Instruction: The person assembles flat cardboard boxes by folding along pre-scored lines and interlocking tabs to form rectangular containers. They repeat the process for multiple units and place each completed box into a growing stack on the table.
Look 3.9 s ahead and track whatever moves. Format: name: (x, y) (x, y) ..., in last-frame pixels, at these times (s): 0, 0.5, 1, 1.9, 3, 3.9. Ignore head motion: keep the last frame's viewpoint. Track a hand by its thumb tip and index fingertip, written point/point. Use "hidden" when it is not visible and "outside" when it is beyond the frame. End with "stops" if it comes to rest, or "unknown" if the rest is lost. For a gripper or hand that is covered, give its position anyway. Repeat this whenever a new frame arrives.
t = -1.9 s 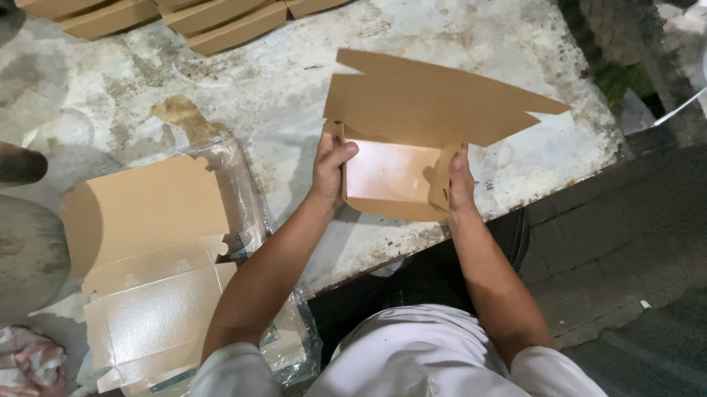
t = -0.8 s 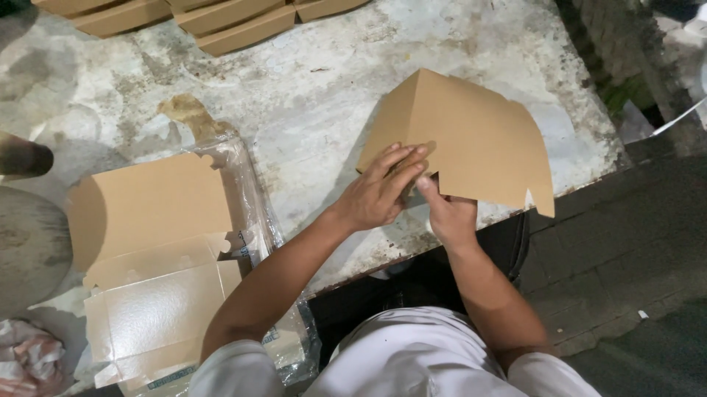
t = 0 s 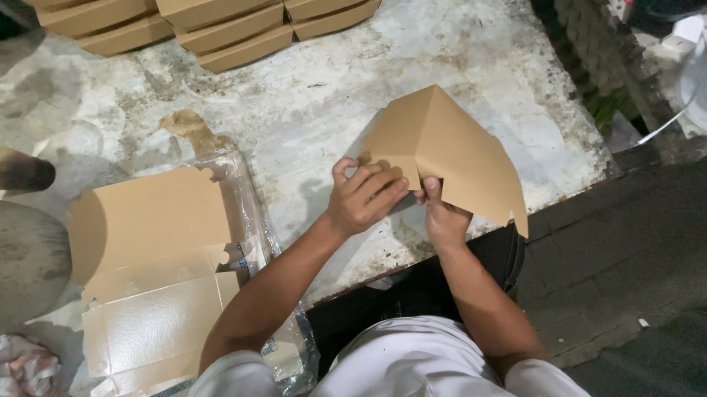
brown cardboard food box with hinged lid: (439, 152) (438, 152) (441, 149) (446, 144) (424, 126) (413, 123)
right hand: (429, 182)/(427, 187) (449, 175)/(457, 167) (432, 186)/(439, 168) (414, 192)/(422, 200) (418, 186)/(413, 189) (405, 185)/(410, 158)

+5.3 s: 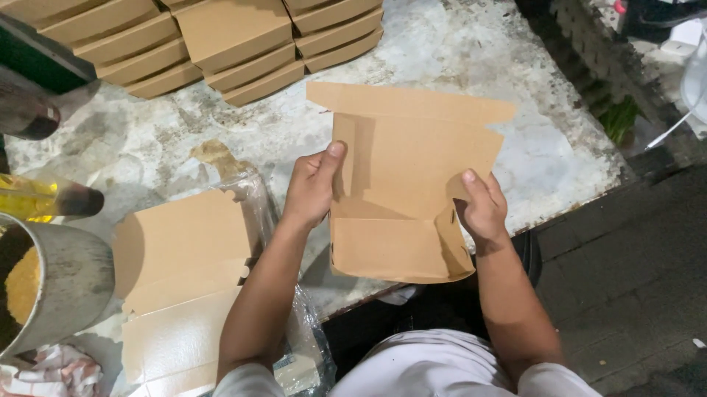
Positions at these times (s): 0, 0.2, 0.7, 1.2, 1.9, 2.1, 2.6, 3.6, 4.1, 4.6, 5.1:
brown cardboard food box with hinged lid: (403, 187) (405, 195) (387, 217) (400, 206) (325, 195) (330, 190) (342, 192) (334, 207) (385, 202) (389, 221) (392, 225)
left hand: (338, 144)/(355, 172) (341, 150)/(351, 135) (347, 151)/(332, 183) (360, 158)/(326, 137) (419, 212)/(383, 208) (390, 188)/(385, 190) (380, 183)/(376, 174) (394, 190)/(393, 187) (366, 166)/(366, 139) (368, 177)/(362, 184) (373, 202)/(361, 161)
right hand: (470, 173)/(463, 159) (506, 183)/(456, 158) (433, 179)/(424, 178) (459, 171)/(460, 202) (373, 220)/(387, 203) (393, 198)/(394, 185) (407, 188)/(411, 187) (425, 193)/(418, 172) (442, 183)/(454, 153) (448, 181)/(442, 188) (465, 211)/(446, 199)

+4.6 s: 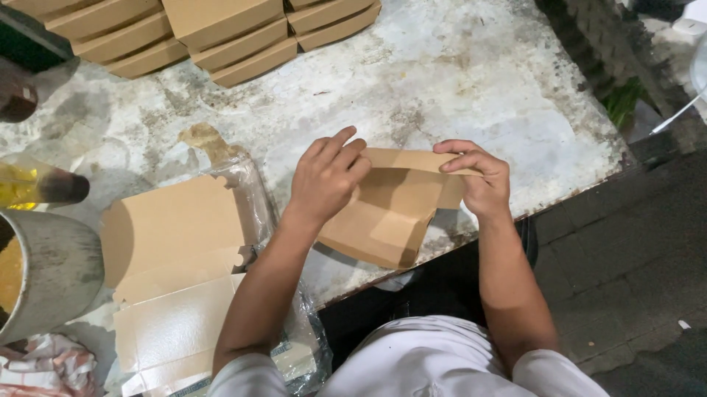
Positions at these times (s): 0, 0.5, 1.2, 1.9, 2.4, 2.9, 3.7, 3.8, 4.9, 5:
brown cardboard food box with hinged lid: (389, 204) (392, 208) (385, 198) (384, 210) (379, 214) (373, 242) (351, 139) (348, 139) (337, 156) (335, 157)
left hand: (368, 158)/(361, 165) (373, 185)/(360, 141) (361, 186)/(368, 149) (323, 213)/(374, 180) (370, 189)/(361, 190) (377, 208)/(357, 203) (407, 177)/(395, 168) (409, 179)/(392, 174) (398, 175)/(391, 180) (399, 175)/(392, 183)
right hand: (450, 162)/(444, 170) (468, 194)/(448, 182) (465, 164)/(468, 149) (460, 170)/(464, 161) (439, 178)/(435, 174) (409, 204)/(420, 200) (410, 181)/(422, 158) (408, 180)/(418, 161) (410, 180)/(412, 179) (413, 179)/(414, 180)

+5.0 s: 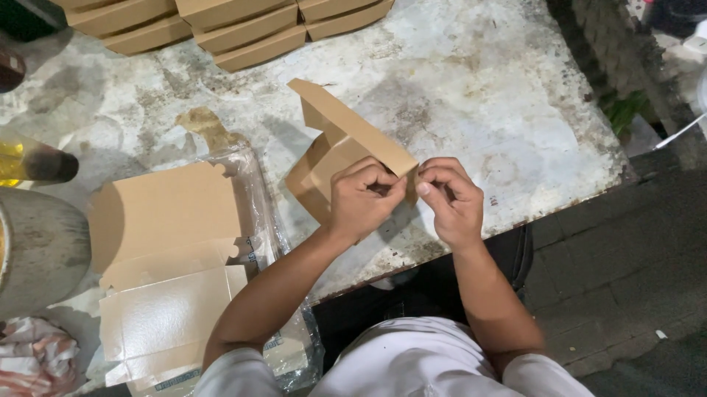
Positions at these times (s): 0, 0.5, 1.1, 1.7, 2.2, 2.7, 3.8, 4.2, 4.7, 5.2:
brown cardboard food box with hinged lid: (342, 152) (345, 161) (340, 168) (340, 163) (361, 153) (348, 167) (423, 126) (441, 135) (456, 157) (458, 158)
left hand: (406, 175)/(399, 183) (407, 177)/(406, 181) (411, 182)/(410, 186) (416, 184)/(417, 185) (411, 179)/(420, 190) (409, 181)/(425, 173) (414, 184)/(422, 171) (418, 191)/(421, 185) (417, 191)/(425, 189) (422, 197)/(431, 194)
right hand: (420, 180)/(421, 181) (426, 177)/(427, 179) (425, 179)/(427, 180) (417, 190)/(422, 181) (419, 188)/(436, 174) (422, 180)/(430, 164) (430, 184)/(440, 173) (431, 185)/(442, 185) (426, 195)/(433, 187) (422, 195)/(428, 184)

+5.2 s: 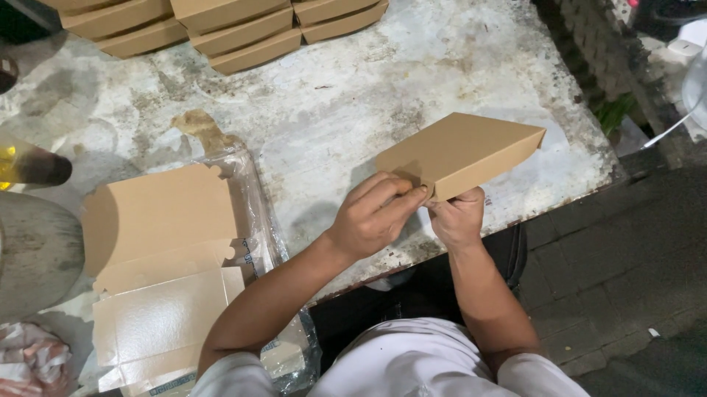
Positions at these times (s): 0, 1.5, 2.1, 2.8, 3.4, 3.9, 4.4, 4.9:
brown cardboard food box with hinged lid: (455, 157) (392, 131) (429, 129) (441, 115) (434, 116) (439, 127) (286, 35) outside
left hand: (422, 194)/(431, 191) (341, 134)/(337, 114) (371, 169)/(372, 146) (397, 179)/(400, 166) (409, 182)/(412, 175) (413, 189)/(394, 185) (262, 92)/(258, 50) outside
right hand: (420, 194)/(426, 183) (430, 171)/(454, 155) (460, 158)/(493, 130) (413, 203)/(442, 173) (413, 180)/(429, 165) (436, 196)/(463, 177) (428, 176)/(439, 161) (425, 172)/(424, 166)

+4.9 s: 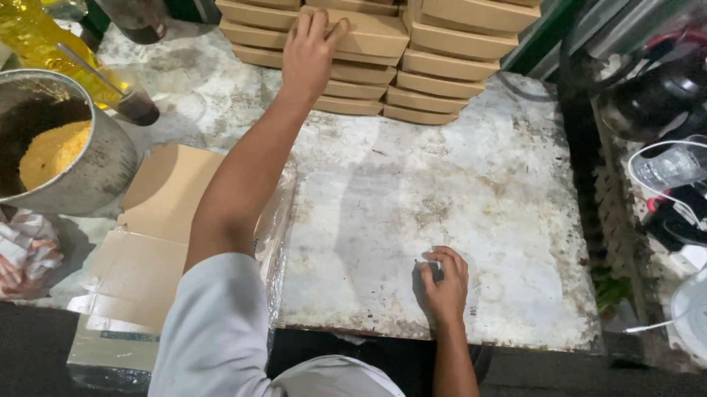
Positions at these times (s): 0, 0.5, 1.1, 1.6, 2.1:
left hand: (321, 38)/(342, 22) (279, 113)/(278, 94) (239, 303)/(204, 253) (214, 290)/(208, 291) (257, 196)/(248, 168)
right hand: (425, 266)/(426, 260) (425, 265)/(425, 260) (451, 256)/(504, 232) (515, 280)/(582, 265) (505, 236)/(514, 223)

